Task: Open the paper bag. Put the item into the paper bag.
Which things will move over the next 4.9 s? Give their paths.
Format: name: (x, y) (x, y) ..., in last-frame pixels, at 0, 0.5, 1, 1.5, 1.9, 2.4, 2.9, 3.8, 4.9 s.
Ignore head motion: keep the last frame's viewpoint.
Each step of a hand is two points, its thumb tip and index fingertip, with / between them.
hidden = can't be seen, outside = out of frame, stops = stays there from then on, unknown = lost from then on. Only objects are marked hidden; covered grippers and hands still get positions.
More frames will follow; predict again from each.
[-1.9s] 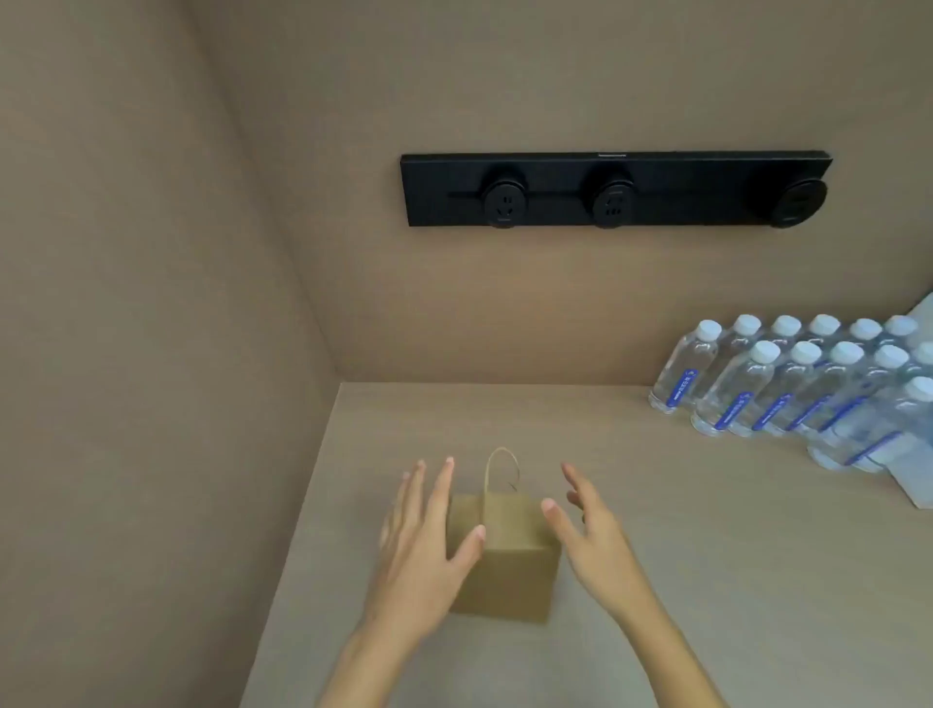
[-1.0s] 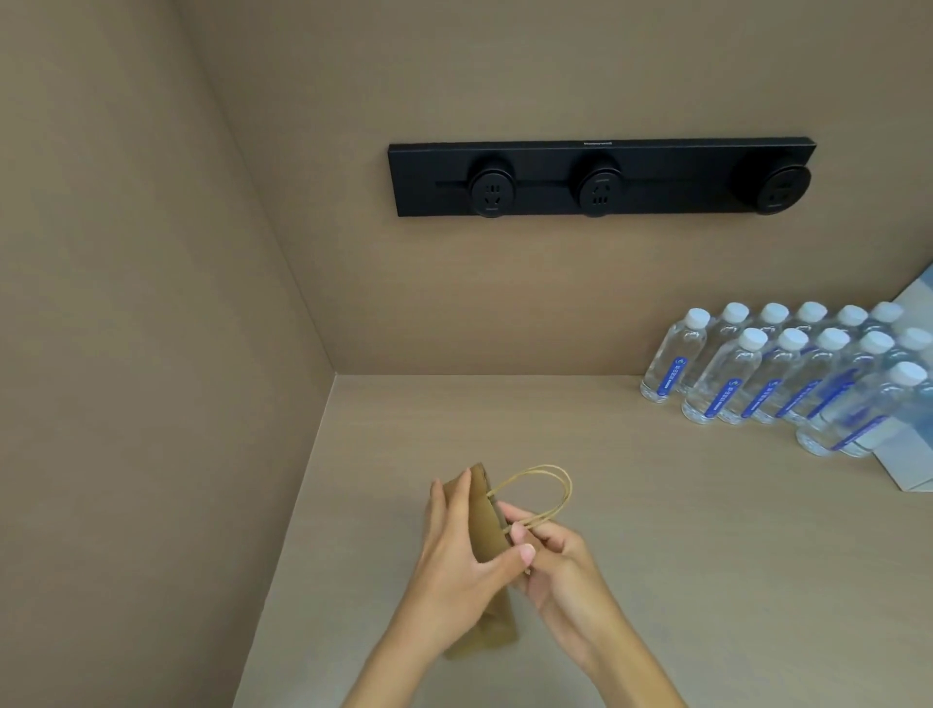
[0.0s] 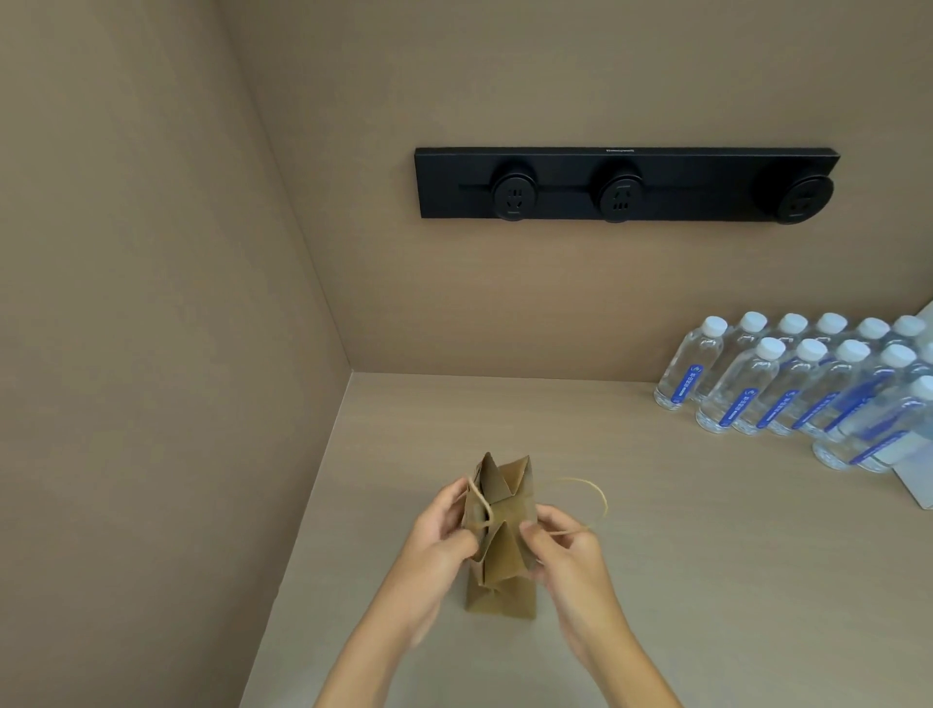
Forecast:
brown paper bag with handles: (501, 540) (504, 547) (498, 550) (499, 569) (509, 572) (523, 566) stops
white and blue cup: hidden (474, 557) (474, 557) (474, 557) (474, 557) (484, 583) (485, 588) (488, 581) (484, 602)
left hand: (475, 546)/(495, 484) (431, 511)/(400, 507) (445, 483)/(441, 475) (475, 538)/(448, 549) (425, 570)/(460, 502) (442, 570)/(486, 499) (433, 562)/(477, 493) (443, 557)/(472, 486) (445, 554)/(475, 489)
right hand: (523, 526)/(506, 514) (570, 566)/(569, 475) (534, 579)/(525, 537) (547, 562)/(548, 567) (565, 576)/(537, 556) (543, 605)/(546, 598) (538, 597)/(546, 599) (523, 574)/(521, 581) (489, 584)/(487, 588)

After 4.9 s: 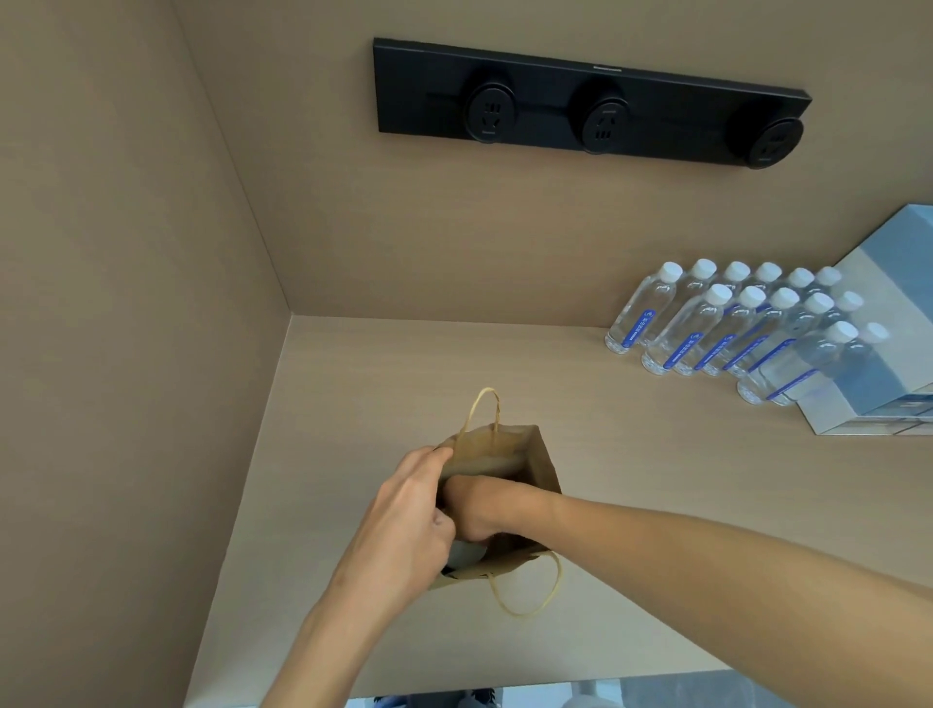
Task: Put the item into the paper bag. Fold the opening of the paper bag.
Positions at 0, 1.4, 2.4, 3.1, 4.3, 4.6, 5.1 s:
brown paper bag with handles: (497, 505) (494, 513) (499, 513) (498, 513) (478, 526) (478, 525) (473, 536)
white and blue cup: (465, 547) (463, 538) (453, 528) (465, 539) hidden hidden hidden
left hand: (422, 504)/(450, 437) (421, 511)/(460, 448) (430, 505)/(461, 445) (458, 495)/(477, 448) (412, 500)/(458, 485) (457, 526)/(457, 470) (448, 527)/(450, 512)
right hand: (463, 528)/(459, 532) (505, 491)/(488, 475) (503, 546)/(495, 536) (508, 528)/(502, 535) (550, 484)/(554, 493) (513, 518)/(517, 468) (514, 527)/(512, 511)

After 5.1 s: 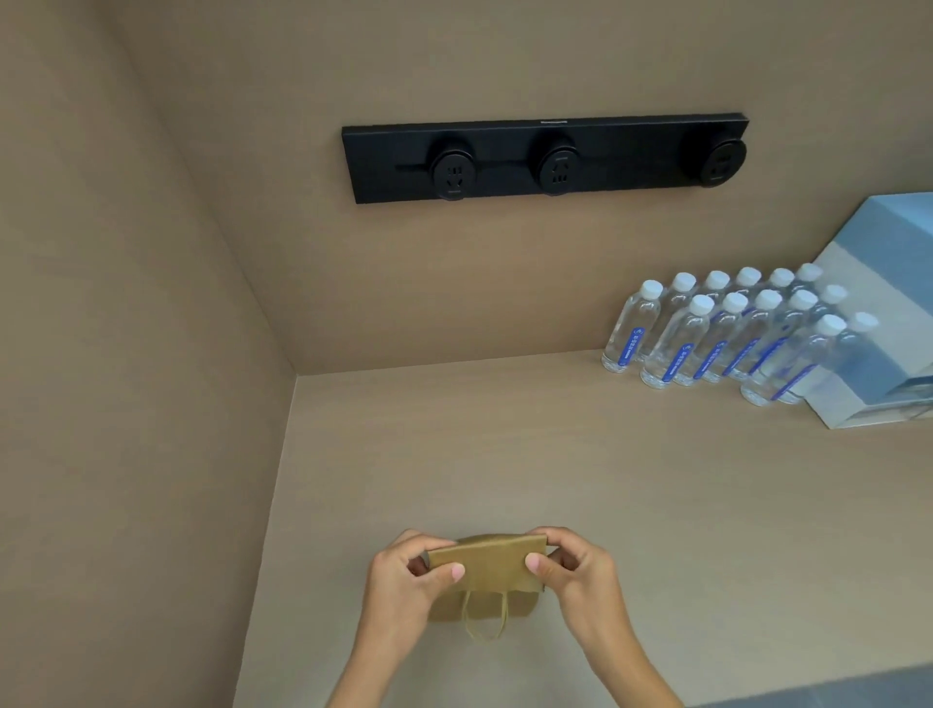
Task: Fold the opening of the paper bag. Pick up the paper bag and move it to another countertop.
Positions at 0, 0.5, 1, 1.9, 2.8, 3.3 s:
brown paper bag with handles: (487, 577) (566, 620) outside outside outside outside
left hand: (461, 570)/(461, 554) (535, 587)/(538, 580) outside outside outside outside
right hand: (527, 563)/(522, 547) (625, 611)/(625, 601) outside outside outside outside

